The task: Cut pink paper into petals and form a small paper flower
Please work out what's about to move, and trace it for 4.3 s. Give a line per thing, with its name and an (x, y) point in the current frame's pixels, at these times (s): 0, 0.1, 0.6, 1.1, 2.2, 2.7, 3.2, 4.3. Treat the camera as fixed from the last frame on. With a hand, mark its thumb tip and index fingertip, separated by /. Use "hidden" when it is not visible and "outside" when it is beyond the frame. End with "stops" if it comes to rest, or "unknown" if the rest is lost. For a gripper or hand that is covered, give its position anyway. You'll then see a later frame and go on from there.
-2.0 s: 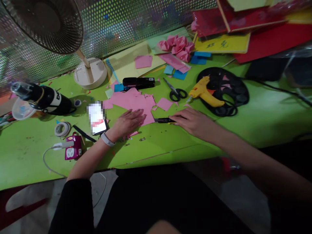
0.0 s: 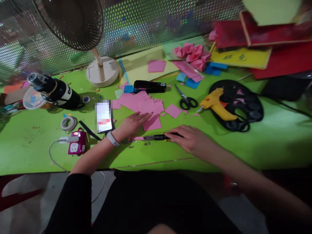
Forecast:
yellow and black utility knife: (167, 137) (178, 124) (194, 121) stops
small pink paper sheet: (151, 122) (151, 121) (148, 124) (149, 111) (147, 115) (144, 122) (152, 120) (152, 120)
left hand: (141, 122)/(152, 113) (146, 125)/(151, 113) (149, 127)/(143, 116) (146, 125)/(144, 106) (135, 111)/(133, 104) (141, 111)/(139, 118) (145, 117)/(152, 124) (151, 123)/(151, 124)
right hand: (175, 136)/(165, 133) (182, 129)/(173, 123) (159, 120)/(156, 114) (155, 100)/(155, 94) (152, 123)/(148, 124) (161, 126)/(149, 122) (154, 118)/(155, 116) (153, 118)/(160, 122)

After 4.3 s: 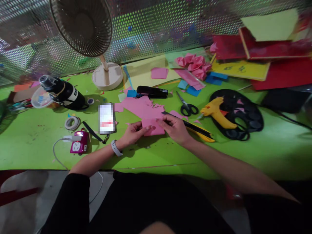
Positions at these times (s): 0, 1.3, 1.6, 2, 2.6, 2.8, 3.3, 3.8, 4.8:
left hand: (152, 127)/(152, 129) (149, 122)/(148, 125) (145, 121)/(146, 124) (146, 120)/(145, 124) (156, 155)/(152, 131) (154, 158)/(151, 131) (154, 159)/(149, 131) unknown
right hand: (155, 122)/(161, 127) (154, 122)/(159, 127) (157, 124)/(154, 115) (150, 147)/(148, 128) (152, 149)/(149, 128) (153, 149)/(148, 129) (151, 134)/(156, 138) (159, 136)/(167, 137) (152, 136)/(163, 136)

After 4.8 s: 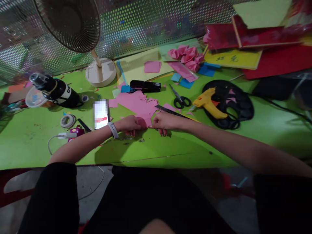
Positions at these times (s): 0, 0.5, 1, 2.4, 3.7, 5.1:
yellow and black utility knife: (178, 115) (178, 115) (179, 116) (172, 115) (170, 124) (165, 129)
left hand: (146, 129)/(136, 134) (134, 120)/(127, 126) (139, 120)/(136, 110) (139, 121)/(136, 113) (139, 123)/(147, 119) (138, 118)/(141, 117)
right hand: (145, 130)/(157, 129) (148, 126)/(156, 129) (174, 117)/(176, 113) (171, 115)/(170, 114) (173, 127)/(167, 124) (165, 129)/(161, 127)

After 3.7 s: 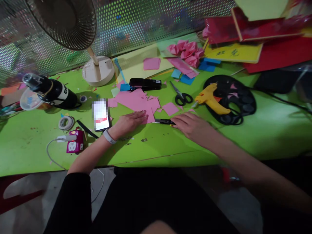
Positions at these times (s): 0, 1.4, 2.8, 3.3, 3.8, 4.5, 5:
yellow and black utility knife: (173, 122) (167, 127) (163, 129) stops
small pink paper sheet: (146, 116) (146, 117) (149, 111) (152, 61) (150, 64) stops
long pink paper strip: (132, 100) (132, 100) (132, 100) (132, 100) (135, 103) (140, 107) (136, 101)
left hand: (140, 122)/(148, 117) (140, 117)/(143, 116) (145, 117)/(144, 110) (142, 120)/(141, 109) (139, 116)/(140, 115) (133, 106)/(137, 106) (140, 114)/(141, 116)
right hand: (175, 125)/(169, 122) (167, 128)/(163, 126) (153, 117)/(150, 99) (153, 57)/(155, 50) (151, 120)/(149, 115) (144, 127)/(136, 128) (144, 123)/(144, 123)

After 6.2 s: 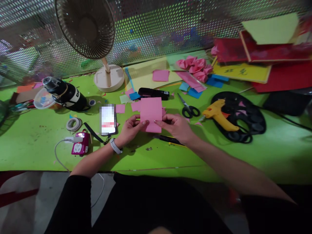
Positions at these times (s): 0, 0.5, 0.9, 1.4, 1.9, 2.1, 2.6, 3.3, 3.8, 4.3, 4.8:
yellow and black utility knife: (172, 140) (172, 140) (172, 140) (172, 140) (177, 138) (184, 128) (178, 121) stops
left hand: (148, 122)/(146, 119) (148, 123)/(146, 120) (148, 123)/(146, 122) (148, 121)/(145, 125) (144, 114)/(139, 119) (144, 115)/(139, 120) (148, 120)/(143, 125) (148, 122)/(145, 121) (148, 123)/(144, 123) (148, 123)/(143, 121) (146, 125)/(142, 118)
right hand: (153, 124)/(159, 126) (154, 122)/(160, 127) (155, 119)/(163, 127) (153, 121)/(161, 126) (175, 139)/(169, 136) (180, 127)/(175, 120) (153, 122)/(155, 126) (153, 124)/(161, 129) (153, 124)/(162, 129) (153, 124)/(162, 130) (151, 151)/(146, 131)

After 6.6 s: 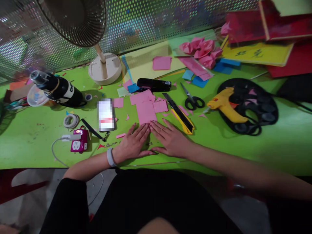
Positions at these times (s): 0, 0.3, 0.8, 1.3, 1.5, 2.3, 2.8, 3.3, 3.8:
long pink paper strip: (146, 111) (146, 114) (147, 113) (142, 113) (147, 116) stops
left hand: (154, 156)/(151, 129) (150, 158)/(148, 129) (146, 152)/(150, 127) (148, 152)/(147, 125) (148, 153)/(150, 129) stops
right hand: (151, 148)/(149, 126) (158, 150)/(154, 127) (156, 129)/(161, 133) (155, 122)/(155, 121) (153, 122)/(149, 109) (150, 131)/(150, 111) (154, 150)/(149, 127) (156, 153)/(153, 128) (156, 152)/(153, 128)

